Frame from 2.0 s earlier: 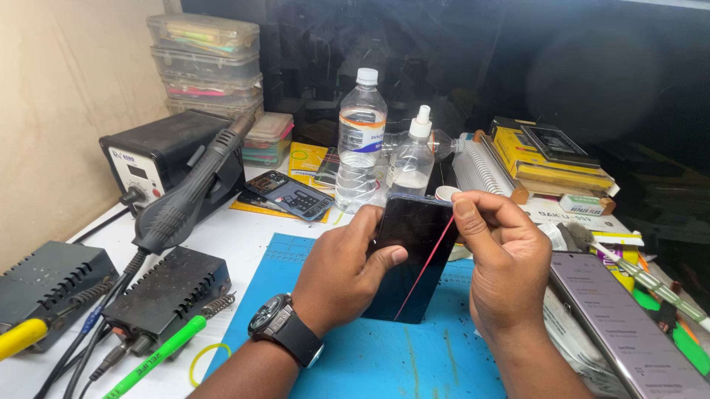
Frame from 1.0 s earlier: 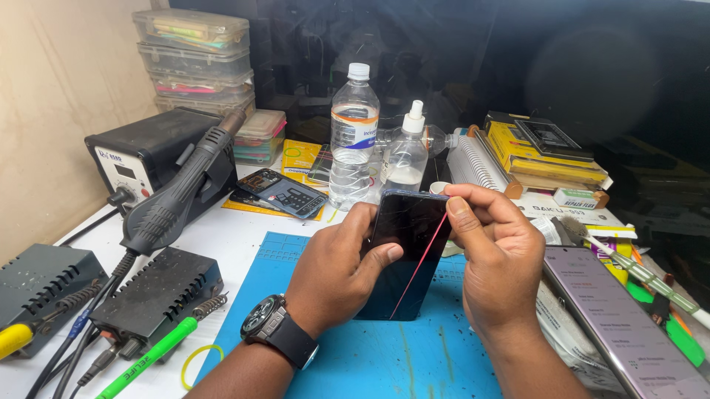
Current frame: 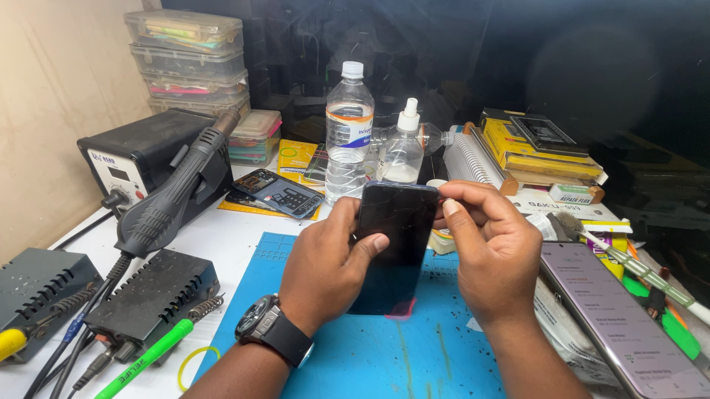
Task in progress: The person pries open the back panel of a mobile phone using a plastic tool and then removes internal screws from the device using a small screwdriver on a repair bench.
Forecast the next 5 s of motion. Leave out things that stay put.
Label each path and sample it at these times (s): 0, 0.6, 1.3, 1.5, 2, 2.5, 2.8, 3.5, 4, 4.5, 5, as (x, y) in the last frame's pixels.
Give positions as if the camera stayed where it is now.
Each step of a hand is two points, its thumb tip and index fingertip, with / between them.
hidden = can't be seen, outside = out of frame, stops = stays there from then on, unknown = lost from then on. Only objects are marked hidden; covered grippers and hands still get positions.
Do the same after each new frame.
blue POCO smartphone: (393, 250) (381, 236) (360, 225) (377, 221) (408, 222) (391, 243) (387, 244) (387, 248) (391, 249) stops
red rubber band: (404, 311) (404, 311) (402, 217) hidden hidden hidden hidden hidden hidden hidden hidden
left hand: (383, 235)/(371, 214) (369, 221)/(353, 205) (350, 206)/(337, 191) (362, 220)/(353, 200) (359, 236)/(383, 214) (380, 237)/(388, 204) (373, 226)/(385, 191) (379, 226)/(384, 189) (394, 244)/(397, 191) (395, 247)/(398, 196) (395, 250)/(399, 198)
right hand: (450, 203)/(441, 188) (429, 213)/(424, 198) (408, 243)/(407, 216) (420, 218)/(410, 214) (430, 213)/(443, 171) (400, 234)/(409, 193) (377, 249)/(431, 172) (391, 237)/(419, 177) (401, 236)/(431, 177) (413, 234)/(427, 180) (407, 236)/(431, 178)

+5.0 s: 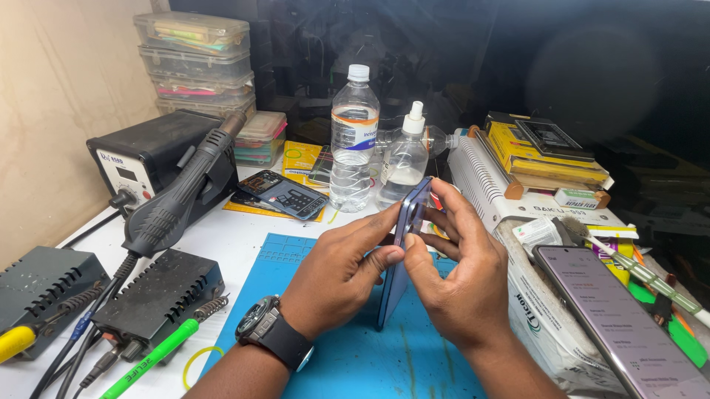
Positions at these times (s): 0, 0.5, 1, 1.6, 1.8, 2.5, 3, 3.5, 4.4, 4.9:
blue POCO smartphone: (402, 253) (409, 249) (403, 248) (401, 236) stops
left hand: (402, 252)/(407, 200) (411, 267)/(414, 200) (410, 284)/(388, 187) (402, 285)/(387, 186) stops
right hand: (414, 238)/(439, 181) (443, 231)/(452, 174) (439, 248)/(411, 196) (427, 256)/(410, 197) (426, 255)/(411, 199) stops

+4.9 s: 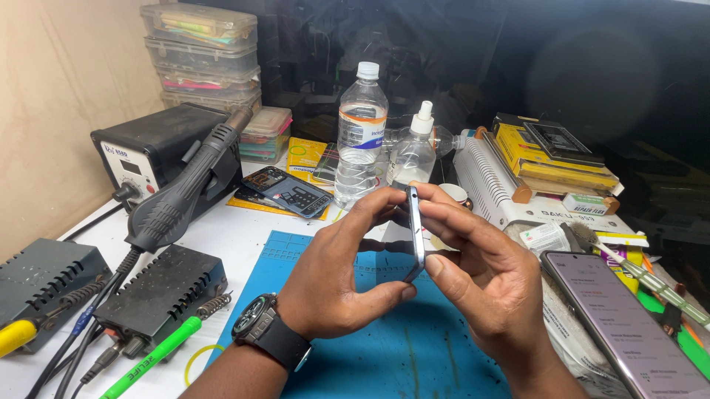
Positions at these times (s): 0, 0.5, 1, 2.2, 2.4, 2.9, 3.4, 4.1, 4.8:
right hand: (436, 265)/(425, 204) (440, 268)/(424, 206) (439, 274)/(423, 206) (444, 271)/(426, 205) (443, 269)/(427, 207) (441, 272)/(428, 207) (442, 272)/(426, 206) (444, 272)/(426, 209) (440, 251)/(432, 197)

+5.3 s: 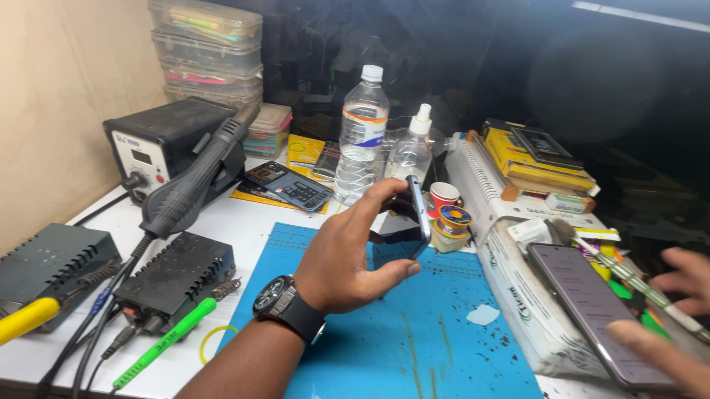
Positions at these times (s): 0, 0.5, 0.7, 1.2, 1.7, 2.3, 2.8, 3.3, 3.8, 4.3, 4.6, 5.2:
dark-framed smartphone: (593, 310) (584, 301) (579, 297) (593, 276) (534, 138) (548, 146) (554, 152) stops
orange utility knife: hidden hidden hidden hidden hidden hidden hidden hidden hidden (607, 259) (607, 259) (625, 279)
green and white handled brush: (627, 277) (627, 277) (627, 277) (627, 277) (627, 277) (627, 277) (612, 265) (633, 286) (626, 274) (617, 296) stops

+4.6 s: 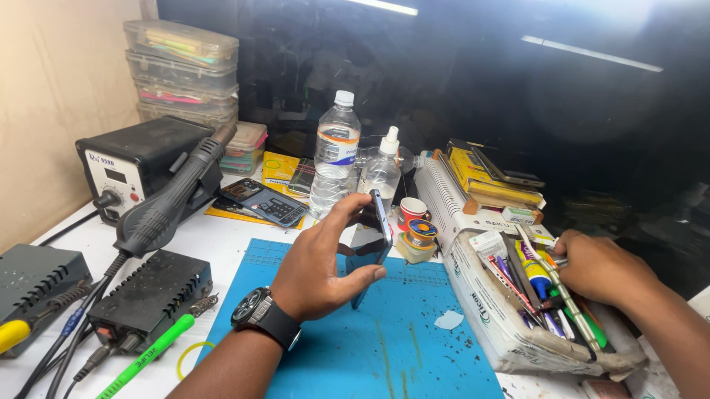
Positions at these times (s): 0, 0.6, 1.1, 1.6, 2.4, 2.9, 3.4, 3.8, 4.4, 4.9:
blue POCO smartphone: (371, 245) (368, 247) (368, 243) (354, 253) (357, 256) (346, 259) (351, 254) stops
orange utility knife: (546, 259) (571, 283) (553, 200) (432, 286) (435, 323) (440, 213) (441, 237) (433, 237) (430, 233) (428, 231)
left hand: (381, 273)/(368, 194) (378, 274)/(367, 196) (378, 272)/(364, 194) (358, 259)/(358, 179) (357, 233)/(356, 190) (344, 220)/(359, 198) (350, 216)/(348, 191) (347, 212)/(351, 192) (352, 214)/(355, 192) (355, 216)/(359, 194)
right hand: (567, 274)/(562, 252) (568, 268)/(565, 235) (568, 198)/(555, 178) (429, 293)/(431, 262) (461, 337)/(457, 325) (453, 232)/(452, 214) (442, 247)/(451, 231) (440, 244)/(446, 227) stops

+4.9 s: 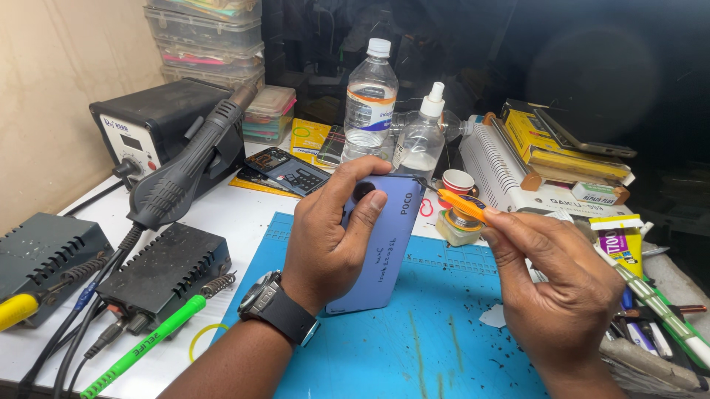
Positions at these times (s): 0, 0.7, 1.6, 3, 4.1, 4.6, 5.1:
blue POCO smartphone: (376, 243) (382, 245) (390, 247) (382, 244) stops
orange utility knife: (483, 216) (488, 213) (506, 211) (468, 234) (477, 246) (476, 251) (463, 257)
left hand: (381, 195)/(385, 166) (387, 200)/(394, 176) (396, 206)/(406, 184) (388, 215)/(413, 184) (388, 199)/(396, 186) stops
right hand: (487, 230)/(493, 213) (502, 224)/(507, 209) (527, 216)/(530, 216) (486, 242)/(471, 231) (488, 254)/(493, 240) (485, 255)/(487, 242) (475, 263)/(471, 255)

